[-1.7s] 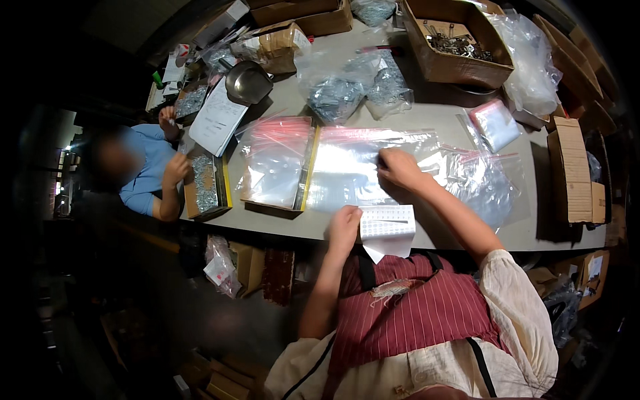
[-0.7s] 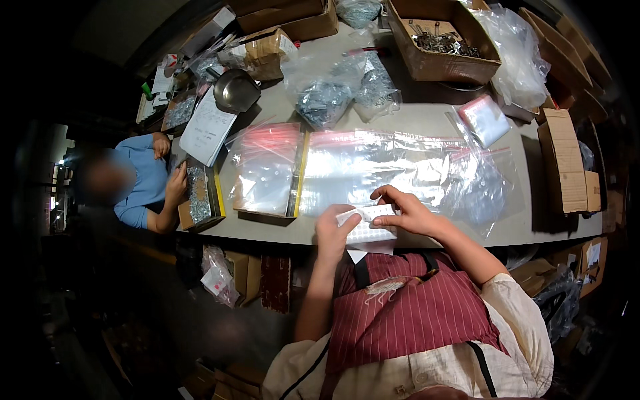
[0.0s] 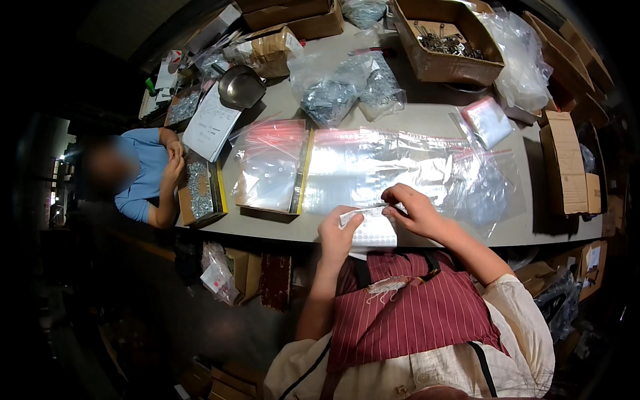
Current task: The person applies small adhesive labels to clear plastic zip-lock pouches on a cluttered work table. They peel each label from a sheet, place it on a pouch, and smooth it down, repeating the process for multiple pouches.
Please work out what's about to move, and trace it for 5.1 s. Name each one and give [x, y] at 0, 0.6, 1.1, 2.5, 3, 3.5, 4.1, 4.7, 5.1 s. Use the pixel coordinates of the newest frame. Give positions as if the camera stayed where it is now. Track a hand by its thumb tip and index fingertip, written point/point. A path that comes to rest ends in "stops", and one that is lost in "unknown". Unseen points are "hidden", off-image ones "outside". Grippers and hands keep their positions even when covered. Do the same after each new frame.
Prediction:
white sheet of small labels: [371, 228] [366, 232] [358, 231] [353, 232] [364, 226] [369, 226] stops
clear zip-lock pouch: hidden hidden [371, 168] [361, 169] [415, 168] [418, 168] hidden hidden hidden
clear zip-lock pouch: hidden hidden hidden hidden hidden [357, 168] [406, 170] [412, 174] [412, 174]
left hand: [359, 217]/[358, 213] [360, 220]/[358, 216] [346, 219]/[345, 216] [340, 222]/[339, 219] [352, 209]/[349, 205] [358, 211]/[356, 207] [358, 209]/[357, 205] [363, 207]/[358, 211] [362, 209]/[357, 214]
right hand: [386, 209]/[386, 198] [384, 227]/[378, 219] [391, 164]/[394, 157] [375, 159]/[380, 143] [427, 170]/[428, 157] [400, 215]/[395, 200] [395, 165]/[397, 156] [381, 213]/[378, 203] [374, 218]/[373, 209]

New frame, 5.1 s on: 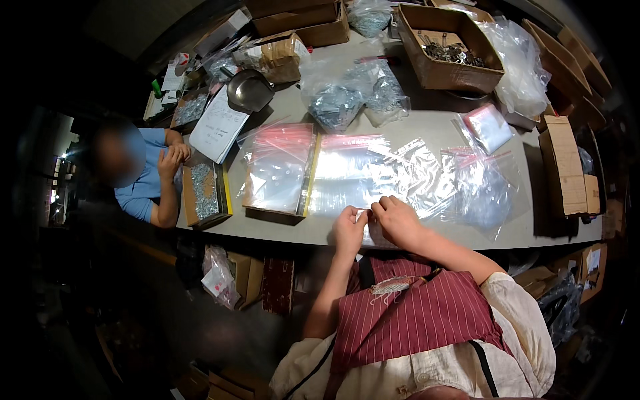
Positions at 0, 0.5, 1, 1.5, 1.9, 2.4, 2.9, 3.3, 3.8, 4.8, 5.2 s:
white sheet of small labels: [377, 231] [383, 229] [389, 234] [389, 233] [421, 237] [441, 239] [431, 234] [424, 237] [426, 236] [419, 244] [418, 245]
clear zip-lock pouch: hidden hidden hidden hidden hidden hidden hidden hidden [380, 172] [414, 169] [439, 166]
left hand: [367, 212]/[363, 217] [367, 212]/[362, 213] [378, 216]/[374, 213] [379, 219]/[374, 218] [423, 217]/[420, 213] [439, 226]/[440, 215] [425, 218]/[420, 210] [416, 218]/[412, 214] [417, 216]/[412, 213] [406, 226]/[403, 226] [404, 228]/[399, 227]
right hand: [380, 220]/[378, 211] [396, 184]/[397, 181] [385, 166]/[393, 180] [369, 167]/[370, 138] [450, 163]/[445, 134] [377, 173]/[361, 156] [415, 166]/[423, 135] [428, 164]/[428, 145] [406, 165]/[411, 144] [440, 141]/[437, 142] [421, 161]/[424, 160]

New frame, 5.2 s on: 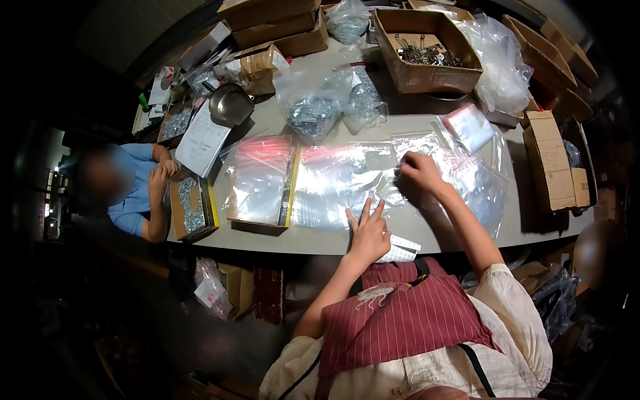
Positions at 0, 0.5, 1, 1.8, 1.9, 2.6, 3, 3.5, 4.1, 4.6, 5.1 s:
white sheet of small labels: [401, 250] [399, 249] [392, 246] [405, 236] stops
bunch of clear zip-lock pouches: [474, 188] [474, 188] [474, 188] [458, 186] [456, 185] [450, 181] [445, 185] [428, 195] [455, 210] [459, 191] [403, 185]
left hand: [387, 234]/[382, 233] [386, 234]/[381, 235] [380, 228]/[375, 227] [400, 210]/[395, 209] [400, 210]/[396, 209] [407, 212]/[406, 208] [407, 218]/[408, 211] [398, 219]/[396, 211] [399, 215]/[399, 209] [401, 220]/[404, 213] [411, 230]/[413, 219]
right hand: [401, 166]/[404, 164] [380, 156]/[382, 143] [446, 168]/[447, 159] [488, 168]/[491, 158] [490, 168]/[493, 157] [477, 184]/[477, 172] [446, 188]/[458, 160] [427, 178]/[416, 150] [464, 207]/[468, 192] [475, 182]/[465, 173] [400, 165]/[392, 163]

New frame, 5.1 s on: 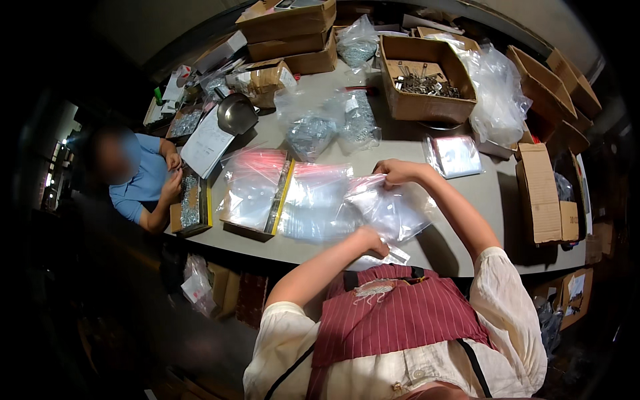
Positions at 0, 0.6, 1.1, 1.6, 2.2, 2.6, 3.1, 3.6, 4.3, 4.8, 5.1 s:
white sheet of small labels: [390, 258] [397, 258] [379, 256] [342, 264] [298, 258] [318, 254] [336, 259] [339, 261] [346, 256] [367, 260] [391, 268]
bunch of clear zip-lock pouches: [390, 207] [343, 168] [251, 187] [261, 184] stops
small bunch of clear zip-lock pouches: hidden hidden hidden hidden hidden hidden hidden hidden hidden [341, 200] [378, 204]
left hand: [392, 251]/[395, 241] [389, 245]/[395, 233] [364, 244]/[362, 241] [328, 259]/[324, 256] [282, 251]/[276, 248] [297, 244]/[297, 245] [316, 240]/[316, 243] [323, 245]/[328, 245] [324, 238]/[325, 241] [351, 242]/[348, 238] [382, 248]/[380, 244]
right hand: [389, 188]/[382, 185] [380, 143]/[368, 126] [266, 165]/[248, 140] [270, 192]/[259, 181] [253, 217]/[252, 214] [325, 239]/[319, 230] [331, 246]/[337, 241] [341, 248]/[332, 238] [344, 211]/[343, 206] [354, 210]/[359, 205] [398, 210]/[410, 205]

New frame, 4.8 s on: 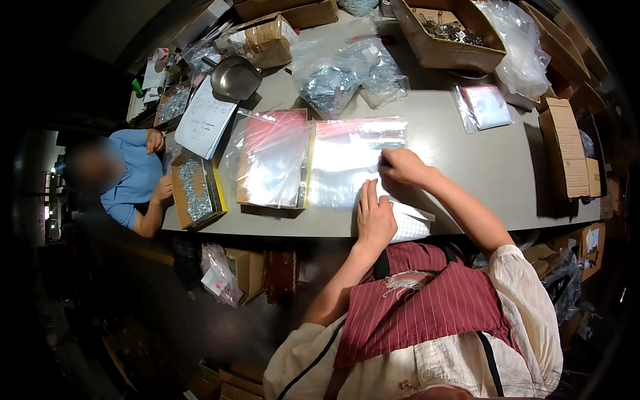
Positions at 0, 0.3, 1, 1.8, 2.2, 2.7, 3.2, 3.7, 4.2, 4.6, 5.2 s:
white sheet of small labels: [410, 223] [434, 228] [441, 230] [446, 226] [445, 216] [445, 215] [388, 224] [333, 242] [334, 223] [363, 221] [379, 223]
small bunch of clear zip-lock pouches: [370, 160] [409, 160] [432, 163] [426, 159] [425, 154] [419, 159] [345, 136] [276, 162] stops
left hand: [391, 205]/[385, 201] [422, 207]/[418, 203] [437, 209]/[432, 208] [438, 205]/[435, 203] [429, 190]/[422, 187] [427, 197]/[422, 196] [356, 219]/[357, 211] [305, 246]/[305, 240] [311, 216]/[316, 215] [344, 202]/[345, 196] [364, 202]/[366, 194]
right hand: [385, 169]/[389, 163] [431, 165]/[442, 158] [426, 152]/[428, 141] [436, 138]/[441, 124] [444, 135]/[447, 125] [428, 130]/[424, 119] [344, 108]/[342, 101] [299, 169]/[265, 146] [346, 222]/[322, 202] [368, 196]/[360, 194] [391, 202]/[377, 192]

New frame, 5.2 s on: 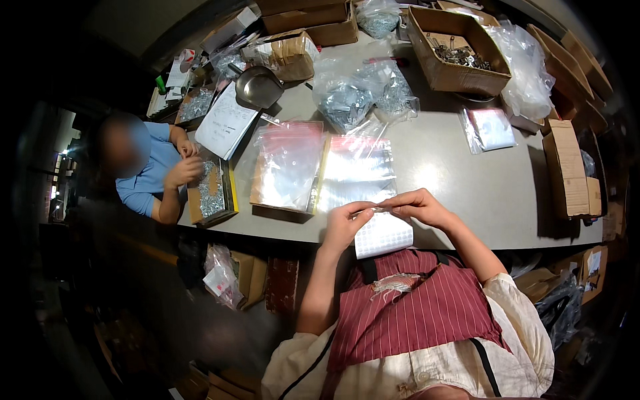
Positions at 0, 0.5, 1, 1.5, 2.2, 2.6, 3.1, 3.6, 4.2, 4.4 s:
white sheet of small labels: [383, 232] [390, 232] [389, 235] [386, 239] [393, 240] [399, 241] [417, 244] [392, 233] stops
clear zip-lock pouch: hidden [359, 173] [359, 173] [359, 173] [368, 176] [397, 178] [445, 179] stops
clear zip-lock pouch: hidden hidden hidden hidden hidden hidden [358, 179] [398, 179] [408, 180] [408, 180]
clear zip-lock pouch: hidden hidden hidden hidden hidden hidden hidden hidden [351, 176] [378, 182]
left hand: [370, 212]/[372, 205] [379, 214]/[380, 209] [377, 215]/[376, 212] [375, 215]/[375, 215] [385, 220]/[383, 219] [393, 221]/[392, 220] [412, 227]/[410, 227] [376, 194]/[373, 195] [376, 215]/[372, 216] [378, 214]/[372, 218]
right hand: [395, 213]/[382, 203] [396, 212]/[393, 208] [396, 217]/[389, 205] [392, 224]/[385, 216] [391, 182]/[393, 178] [407, 178]/[417, 174] [394, 180]/[393, 172] [417, 177]/[428, 168] [377, 194]/[380, 180] [395, 183]/[404, 170]

